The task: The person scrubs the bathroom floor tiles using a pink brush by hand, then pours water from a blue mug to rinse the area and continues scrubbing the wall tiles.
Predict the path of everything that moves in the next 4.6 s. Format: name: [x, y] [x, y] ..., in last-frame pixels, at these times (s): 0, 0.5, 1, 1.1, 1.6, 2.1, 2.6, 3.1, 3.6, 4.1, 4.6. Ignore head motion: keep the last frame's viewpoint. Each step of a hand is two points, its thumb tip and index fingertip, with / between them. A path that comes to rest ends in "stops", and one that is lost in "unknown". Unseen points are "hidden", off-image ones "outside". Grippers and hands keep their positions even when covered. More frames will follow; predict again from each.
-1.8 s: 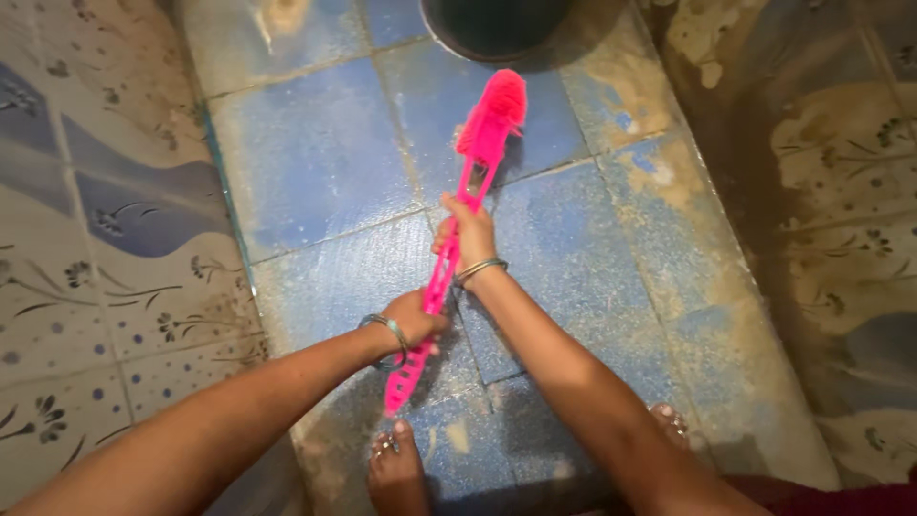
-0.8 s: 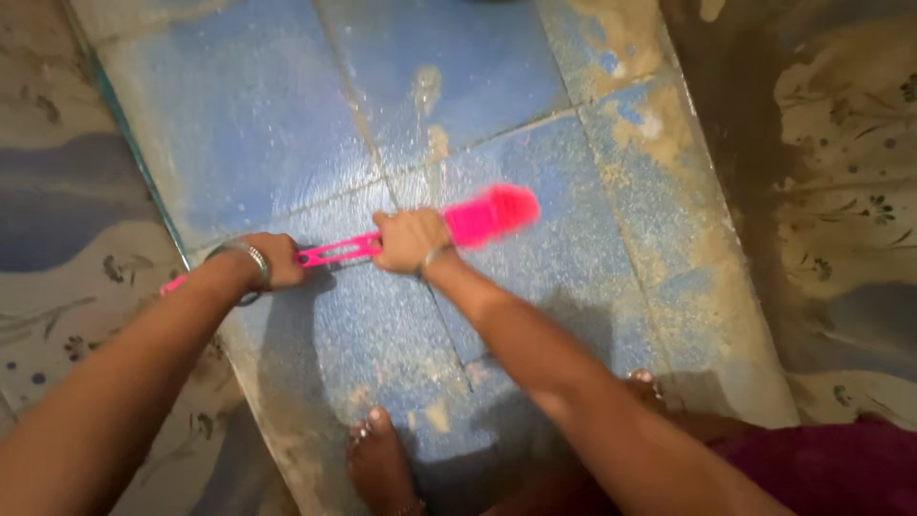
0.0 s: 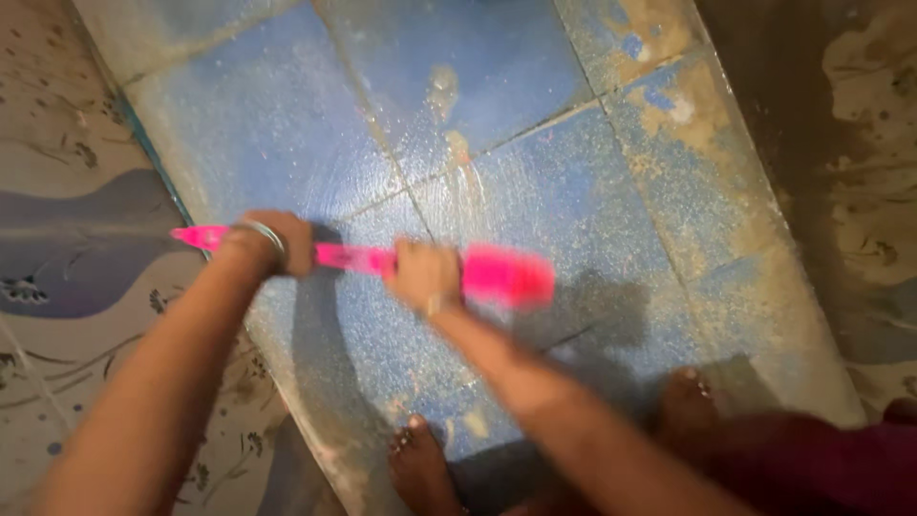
pink scrub brush: [370, 259] [331, 220] [297, 195] [331, 243] [339, 226] [421, 299] [399, 285] [385, 264] [412, 294] [410, 314] [436, 297]
left hand: [305, 255]/[298, 250] [268, 232]/[269, 222] [225, 213]/[216, 205] [265, 242]/[254, 231] [286, 218]/[277, 207] [357, 281]/[355, 273] [350, 252]/[340, 231] [347, 233]/[319, 228] [356, 265]/[342, 262] [346, 299]/[335, 296] [372, 286]/[359, 283]
right hand: [388, 258]/[404, 251] [354, 224]/[371, 218] [311, 214]/[343, 199] [338, 248]/[368, 241] [351, 244]/[378, 235] [420, 305]/[446, 303] [400, 311]/[422, 309] [402, 278]/[425, 270] [435, 297]/[456, 296] [437, 311]/[456, 306] [462, 297]/[477, 293]

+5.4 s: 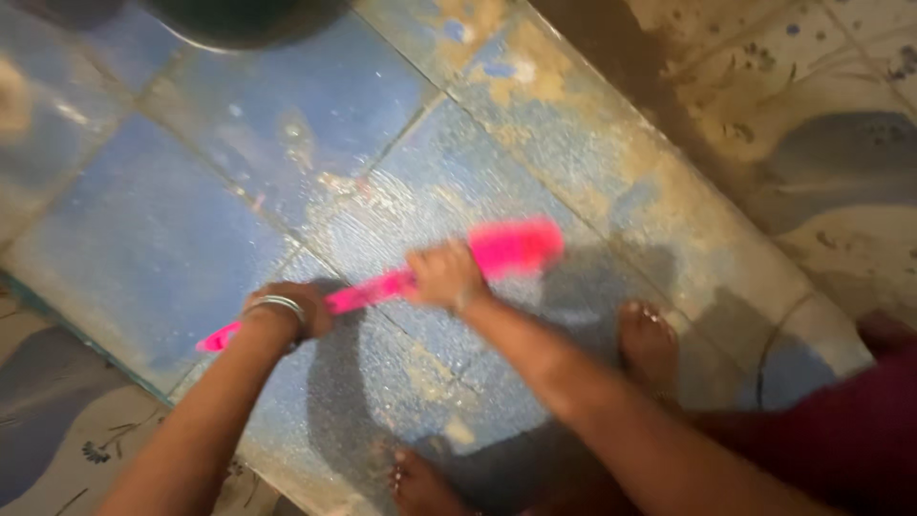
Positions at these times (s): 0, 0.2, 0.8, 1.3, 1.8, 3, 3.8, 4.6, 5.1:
pink scrub brush: [384, 287] [372, 240] [359, 277] [362, 229] [380, 225] [459, 309] [423, 251] [439, 290] [313, 345]
left hand: [326, 314]/[309, 318] [324, 288]/[314, 290] [295, 340]/[292, 336] [316, 292]/[296, 297] [334, 280]/[320, 287] [413, 348]/[413, 341] [395, 307]/[386, 308] [392, 335]/[383, 336] [274, 416]/[244, 438]
right hand: [399, 287]/[416, 263] [390, 238]/[398, 213] [371, 275]/[386, 254] [379, 227]/[384, 194] [394, 223]/[409, 194] [473, 309]/[489, 288] [437, 239]/[442, 221] [450, 285]/[465, 269] [323, 344]/[337, 314]

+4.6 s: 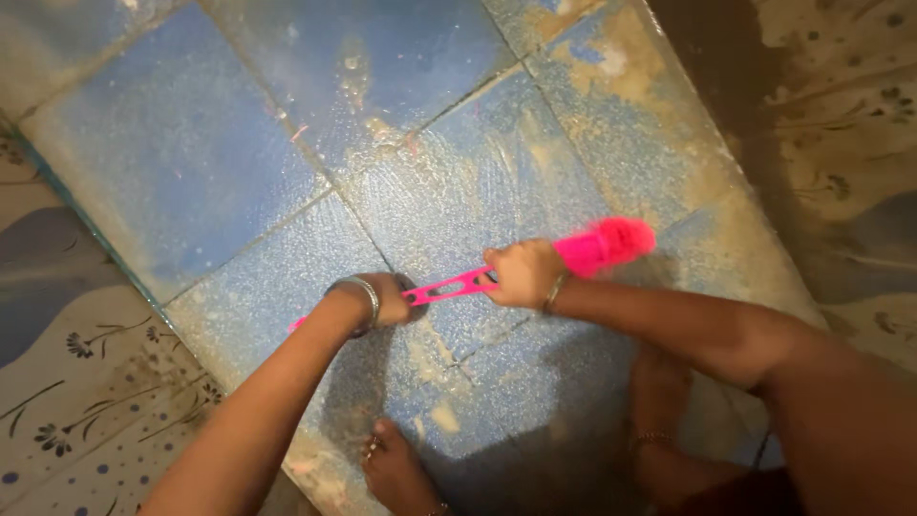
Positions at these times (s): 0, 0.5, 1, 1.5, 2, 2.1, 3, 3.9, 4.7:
pink scrub brush: [466, 282] [331, 309] [356, 250] [431, 198] [454, 284] [494, 327] [370, 226] [437, 384] [375, 335]
left hand: [410, 317]/[399, 316] [278, 372]/[242, 387] [373, 300]/[360, 321] [338, 302]/[332, 306] [146, 293]/[144, 289] [136, 295]/[133, 290] [142, 309]/[133, 306] [130, 299]/[126, 294] [129, 306]/[130, 297]
right hand: [478, 280]/[496, 268] [343, 311]/[361, 283] [365, 216]/[384, 201] [395, 172]/[396, 178] [425, 289]/[444, 277] [449, 345]/[461, 317] [336, 247]/[371, 226] [401, 414]/[399, 389] [357, 355]/[365, 339]

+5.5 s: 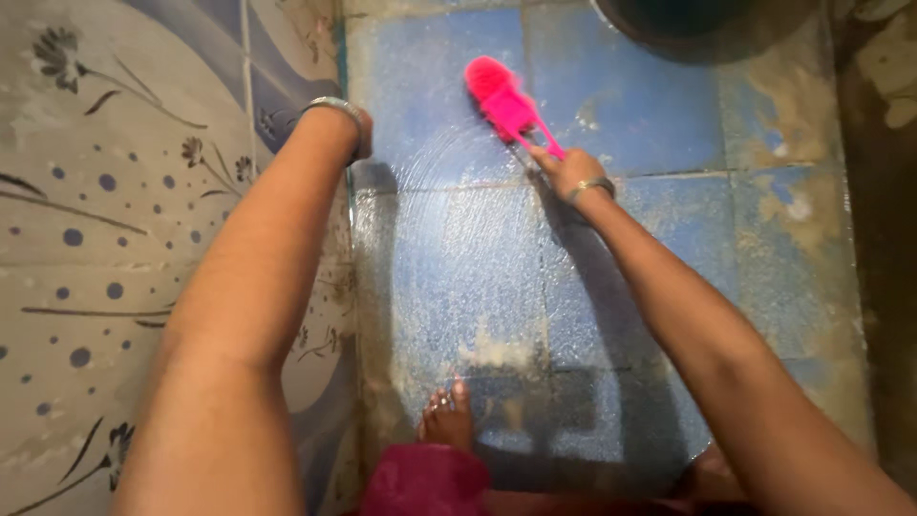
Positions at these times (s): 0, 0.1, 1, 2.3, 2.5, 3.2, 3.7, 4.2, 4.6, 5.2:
pink scrub brush: [567, 169] [591, 199] [574, 287] [505, 332] [580, 241] [598, 198] [535, 214] [540, 189] [512, 211] [512, 172]
left hand: [362, 152]/[355, 148] [357, 149]/[350, 144] [365, 144]/[353, 138] [384, 134]/[371, 131] [393, 135]/[377, 134] [571, 267]/[557, 236] [463, 217]/[464, 218] [493, 199]/[469, 186] [467, 188]/[462, 187] [440, 168]/[447, 162]
right hand: [528, 158]/[553, 186] [556, 181]/[577, 212] [545, 274]/[562, 283] [472, 326]/[498, 315] [552, 232]/[565, 239] [625, 147]/[615, 175] [560, 237]/[576, 211] [575, 196]/[580, 196] [542, 216]/[551, 222] [541, 181]/[557, 185]

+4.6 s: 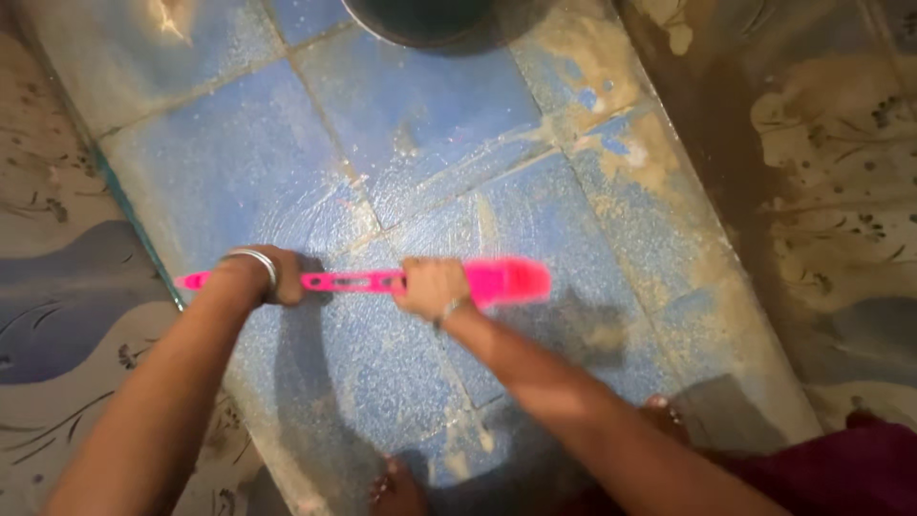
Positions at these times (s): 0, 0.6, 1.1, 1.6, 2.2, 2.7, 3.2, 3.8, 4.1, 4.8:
pink scrub brush: [365, 281] [346, 245] [316, 261] [336, 301] [383, 182] [472, 155] [462, 105] [468, 81] [488, 187] [406, 193]
left hand: [302, 287]/[305, 281] [268, 279]/[281, 262] [225, 280]/[227, 272] [230, 282]/[228, 272] [305, 207]/[289, 182] [389, 200]/[372, 174] [387, 124]/[389, 107] [394, 76]/[403, 67] [431, 184]/[440, 160] [336, 220]/[326, 213]
right hand: [397, 271]/[412, 270] [376, 243]/[397, 236] [347, 263]/[375, 257] [348, 307]/[375, 307] [420, 206]/[435, 192] [534, 173]/[542, 148] [520, 134]/[524, 110] [518, 111]/[521, 94] [521, 198]/[531, 205] [439, 191]/[450, 185]

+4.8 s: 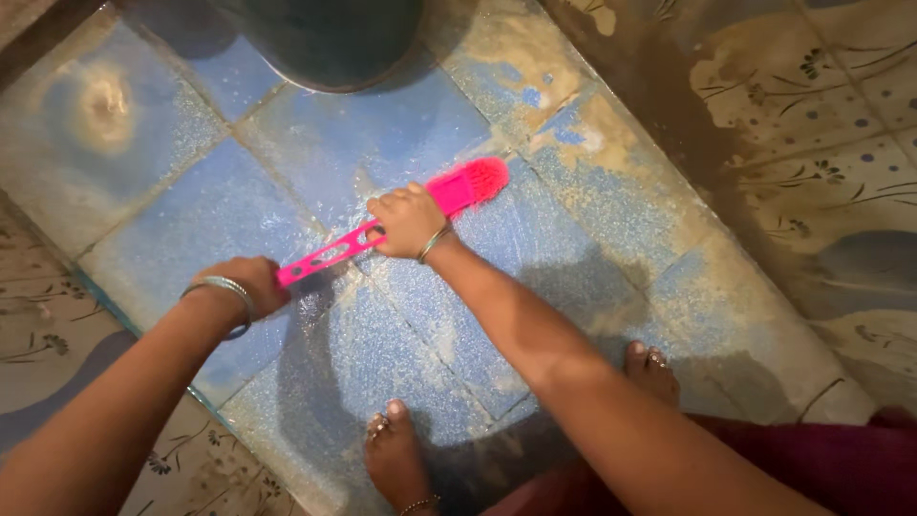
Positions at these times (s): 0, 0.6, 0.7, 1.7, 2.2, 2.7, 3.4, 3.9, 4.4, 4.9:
pink scrub brush: [341, 249] [282, 237] [305, 224] [392, 294] [496, 308] [409, 228] [359, 232] [311, 274] [436, 313] [270, 240]
left hand: [277, 299]/[269, 292] [215, 264]/[203, 267] [234, 258]/[218, 264] [324, 313]/[348, 299] [441, 326]/[432, 327] [386, 270]/[370, 268] [303, 280]/[297, 274] [282, 320]/[282, 301] [363, 325]/[356, 320] [198, 299]/[177, 299]
right hand: [374, 238]/[383, 228] [328, 232]/[344, 227] [336, 206]/[347, 196] [416, 289]/[439, 285] [509, 304]/[528, 294] [437, 224]/[451, 205] [380, 231]/[396, 218] [330, 277]/[363, 263] [448, 318]/[466, 303] [289, 234]/[307, 213]

